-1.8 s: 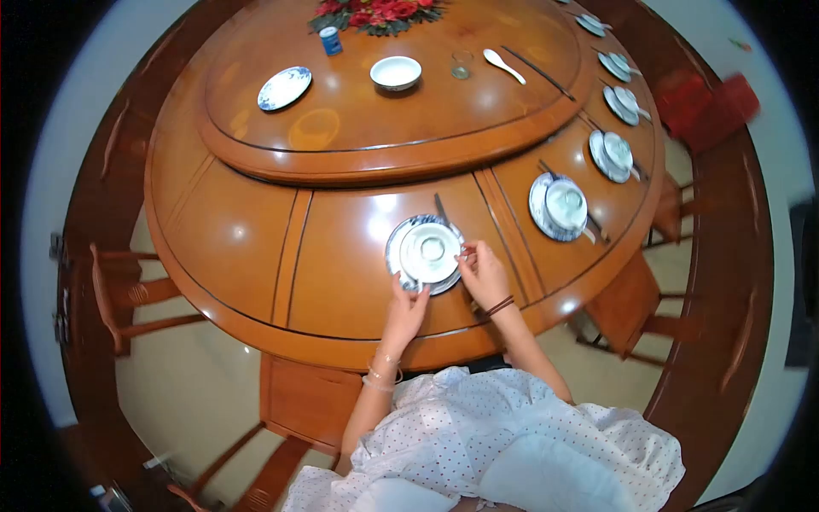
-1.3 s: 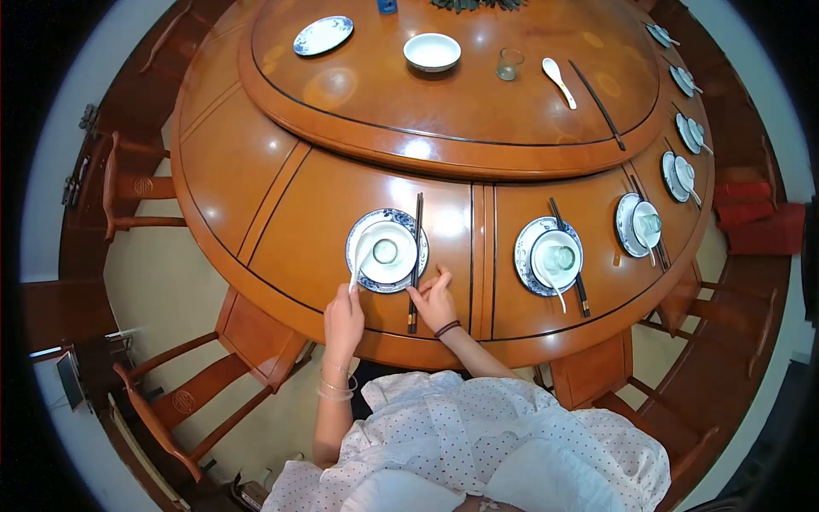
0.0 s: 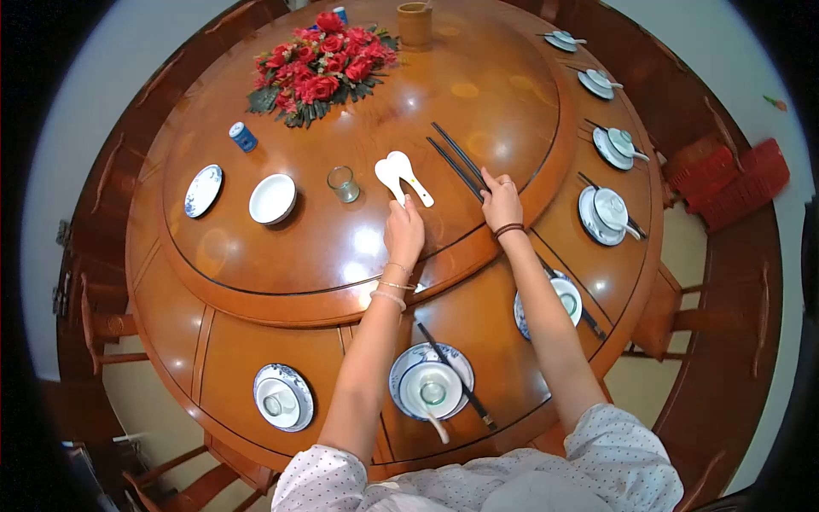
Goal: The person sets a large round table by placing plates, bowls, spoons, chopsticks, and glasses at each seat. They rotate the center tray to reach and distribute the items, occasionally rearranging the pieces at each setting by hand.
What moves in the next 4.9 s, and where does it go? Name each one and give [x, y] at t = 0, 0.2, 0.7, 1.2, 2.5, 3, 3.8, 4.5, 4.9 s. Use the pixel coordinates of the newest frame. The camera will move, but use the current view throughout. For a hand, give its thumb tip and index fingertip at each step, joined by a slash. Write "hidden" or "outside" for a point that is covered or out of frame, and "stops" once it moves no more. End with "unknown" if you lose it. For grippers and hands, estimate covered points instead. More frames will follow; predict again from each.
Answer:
pair of black chopsticks: [461, 173] [460, 170] [461, 172] [460, 184] [444, 189] stops
small clear glass: [273, 404] [273, 404] [273, 404] [273, 404] [273, 404] [265, 398] [304, 205] [352, 171] [352, 171]
white bowl with blue rim: [278, 402] [278, 402] [278, 402] [278, 402] [278, 402] [278, 402] [278, 396] [243, 358] [210, 267]
left hand: [410, 197]/[406, 210] [393, 191]/[389, 207] [395, 204]/[384, 216] [402, 200]/[382, 214] [347, 407]/[346, 407] [273, 414]/[269, 408] [269, 409]/[271, 402] [234, 373]/[235, 363] [201, 283]/[209, 279]
right hand: [486, 192]/[483, 171] [478, 188]/[476, 168] [473, 193]/[475, 179] [468, 207]/[469, 188] [371, 387]/[384, 384] [274, 410]/[265, 396] [297, 214]/[318, 193] [275, 231]/[299, 214] [265, 219]/[297, 202]

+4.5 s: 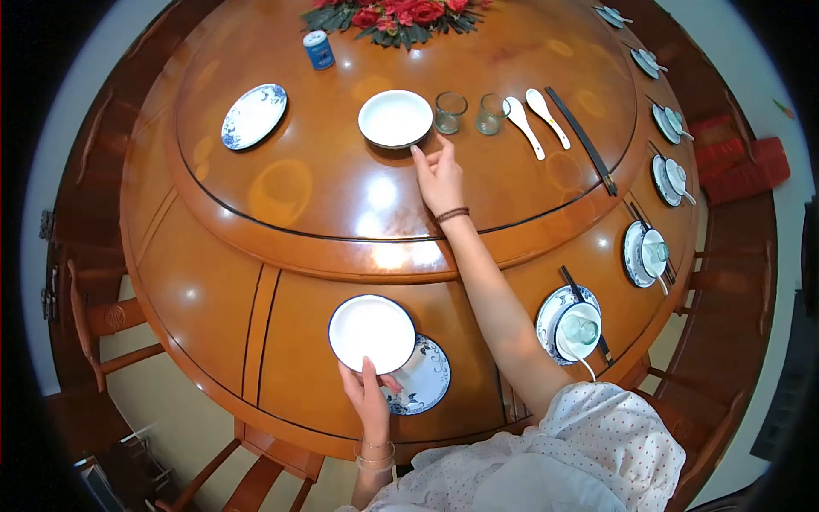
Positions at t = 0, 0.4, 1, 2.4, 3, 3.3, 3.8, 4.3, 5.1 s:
white bowl with blue rim: [372, 334] [305, 206] [306, 117] [441, 114] stops
blue floral plate: [412, 375] [412, 375] [412, 375] [402, 377] [377, 340] [340, 169] [352, 135] [359, 132] [359, 132]
left hand: [364, 359]/[354, 344] [294, 231]/[303, 224] [298, 134]/[303, 135] [382, 407]/[359, 401] [365, 390]/[349, 375] [317, 216]/[297, 199] [324, 163]/[314, 150] [352, 185]/[315, 185] [578, 367]/[545, 364]
right hand: [414, 156]/[441, 139] [391, 142]/[431, 126] [347, 152]/[390, 141] [452, 375]/[465, 349] [426, 351]/[431, 316] [389, 173]/[399, 144] [392, 141]/[406, 123] [398, 178]/[418, 153] [583, 351]/[580, 324]

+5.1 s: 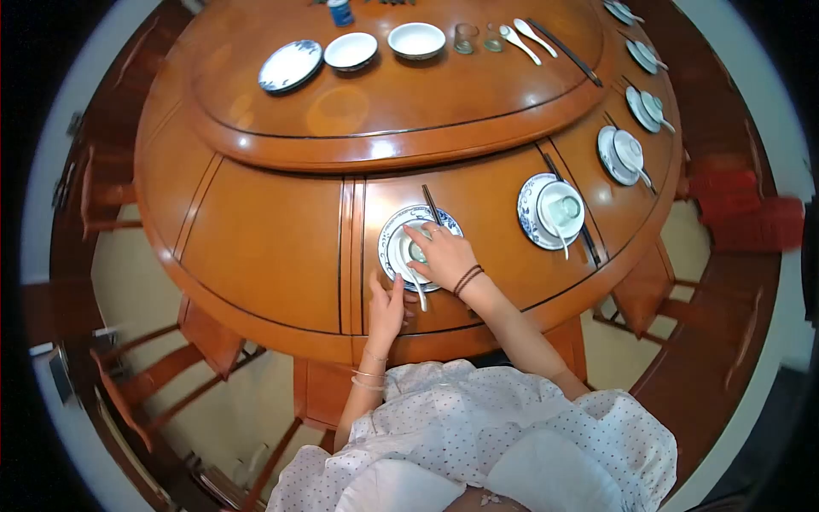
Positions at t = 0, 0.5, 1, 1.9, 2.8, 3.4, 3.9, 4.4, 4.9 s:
white ceramic spoon: [413, 279] [412, 276] [408, 264] [565, 137] [534, 106] [536, 39] [514, 34] [519, 23] [519, 23]
small clear glass: [420, 251] [422, 250] [425, 242] [575, 86] [491, 47] [481, 50] [472, 38] stops
left hand: [401, 278]/[376, 268] [426, 286]/[419, 290] [418, 289]/[409, 294] [582, 176]/[581, 180] [553, 136]/[556, 141] [486, 60]/[453, 51] [486, 43]/[457, 41] stops
right hand: [413, 264]/[410, 231] [414, 266]/[413, 232] [422, 260]/[420, 242] [585, 94]/[557, 84] [527, 89]/[519, 88] [540, 52]/[543, 42] [519, 45]/[525, 35] [500, 40]/[508, 18] [491, 31]/[498, 12]

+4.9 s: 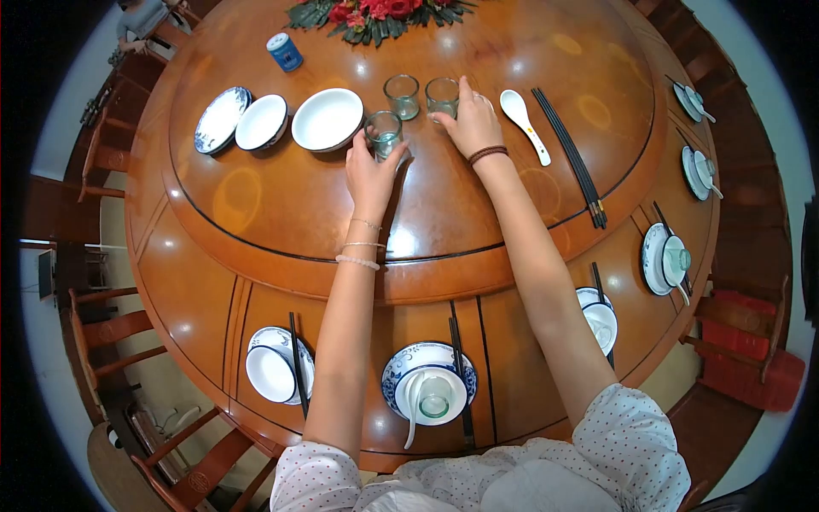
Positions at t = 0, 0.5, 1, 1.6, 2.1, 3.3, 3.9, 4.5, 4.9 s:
white bowl with blue rim: [270, 374] [270, 374] [270, 374] [270, 374] [270, 374] [265, 378] [436, 386] [588, 261] [514, 262]
pair of black chopsticks: [299, 367] [299, 367] [299, 367] [299, 367] [299, 367] [298, 388] [553, 316] [576, 160] [574, 159]
left hand: [407, 146]/[369, 130] [406, 150]/[376, 129] [405, 162]/[371, 138] [399, 199]/[370, 175] [405, 438]/[395, 426] [261, 384]/[263, 376] [405, 351]/[415, 340] [532, 254]/[533, 252] [458, 258]/[460, 252]
right hand: [438, 114]/[464, 81] [494, 162]/[501, 139] [524, 148]/[536, 128] [517, 178]/[531, 153] [427, 427]/[429, 406] [306, 418]/[301, 411] [559, 363]/[548, 366] [603, 190]/[594, 182] [607, 188]/[597, 174]

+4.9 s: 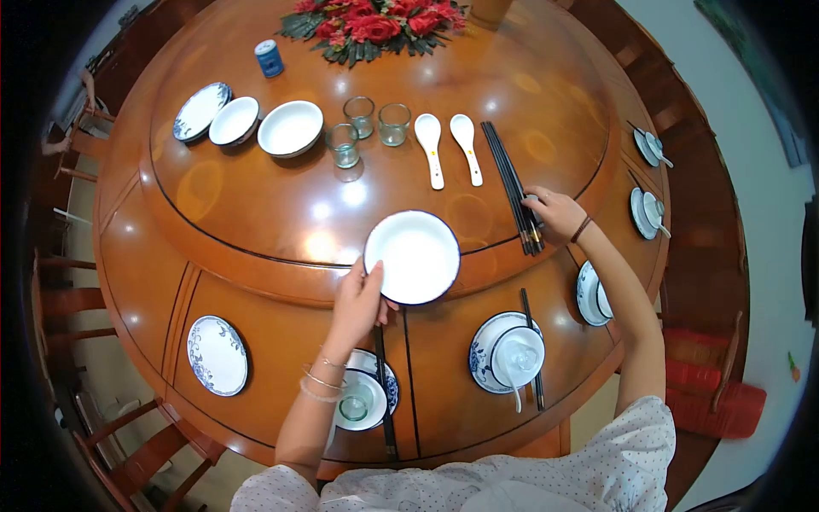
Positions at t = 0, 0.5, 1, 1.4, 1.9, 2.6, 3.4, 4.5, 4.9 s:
white bowl with blue rim: [412, 257] [216, 130] [259, 118] [287, 115] [301, 125] [374, 128] stops
pair of black chopsticks: [508, 188] [512, 178] [561, 154] stops
blue floral plate: [218, 356] [218, 356] [218, 356] [218, 356] [218, 356] [215, 356] [182, 263] [221, 137] [225, 135]
left hand: [380, 264]/[385, 261] [203, 146]/[215, 149] [240, 132]/[250, 139] [265, 123]/[266, 127] [277, 124]/[270, 139] [189, 356]/[183, 341] [152, 287]/[155, 267] [197, 145]/[200, 136] [250, 350]/[251, 331]
right hand: [539, 216]/[530, 203] [505, 200]/[516, 176] [344, 196]/[341, 157] [280, 156]/[310, 117] [291, 167]/[322, 126] [241, 290]/[235, 255] [201, 283]/[221, 249] [227, 153]/[264, 126] [237, 326]/[243, 301]

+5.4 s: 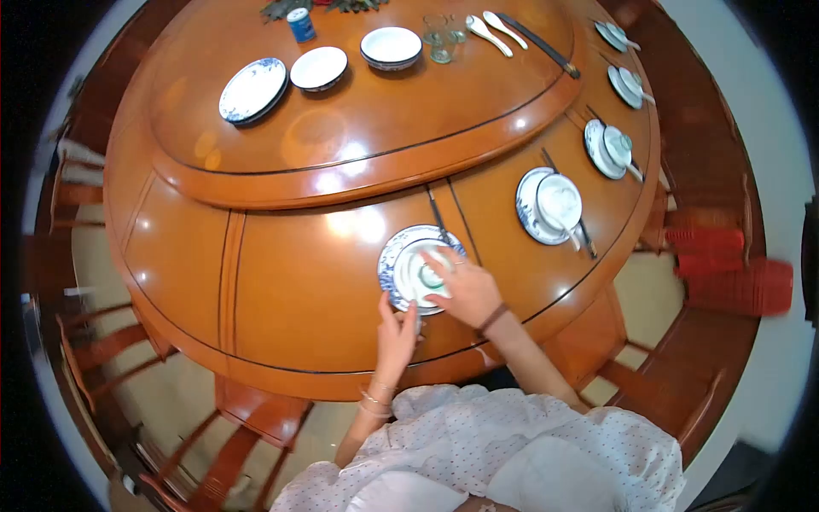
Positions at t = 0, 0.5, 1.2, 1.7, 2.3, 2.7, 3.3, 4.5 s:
white ceramic spoon: [412, 284] [417, 285] [495, 160] [487, 134] [497, 72] [461, 34] [438, 48] [438, 48]
small clear glass: [433, 275] [429, 268] [502, 86] [446, 57] [422, 63] stops
left hand: [414, 306]/[390, 295] [432, 308]/[418, 308] [525, 179]/[520, 178] [523, 133]/[521, 133] [552, 88]/[534, 68] [539, 105]/[531, 93] [515, 115]/[514, 111] [427, 287]/[409, 279]
right hand: [431, 294]/[427, 256] [435, 288]/[436, 261] [524, 87]/[518, 68] [466, 55]/[477, 36] [527, 75]/[521, 61] [498, 35]/[494, 23] [512, 67]/[514, 48] [463, 292]/[473, 260]

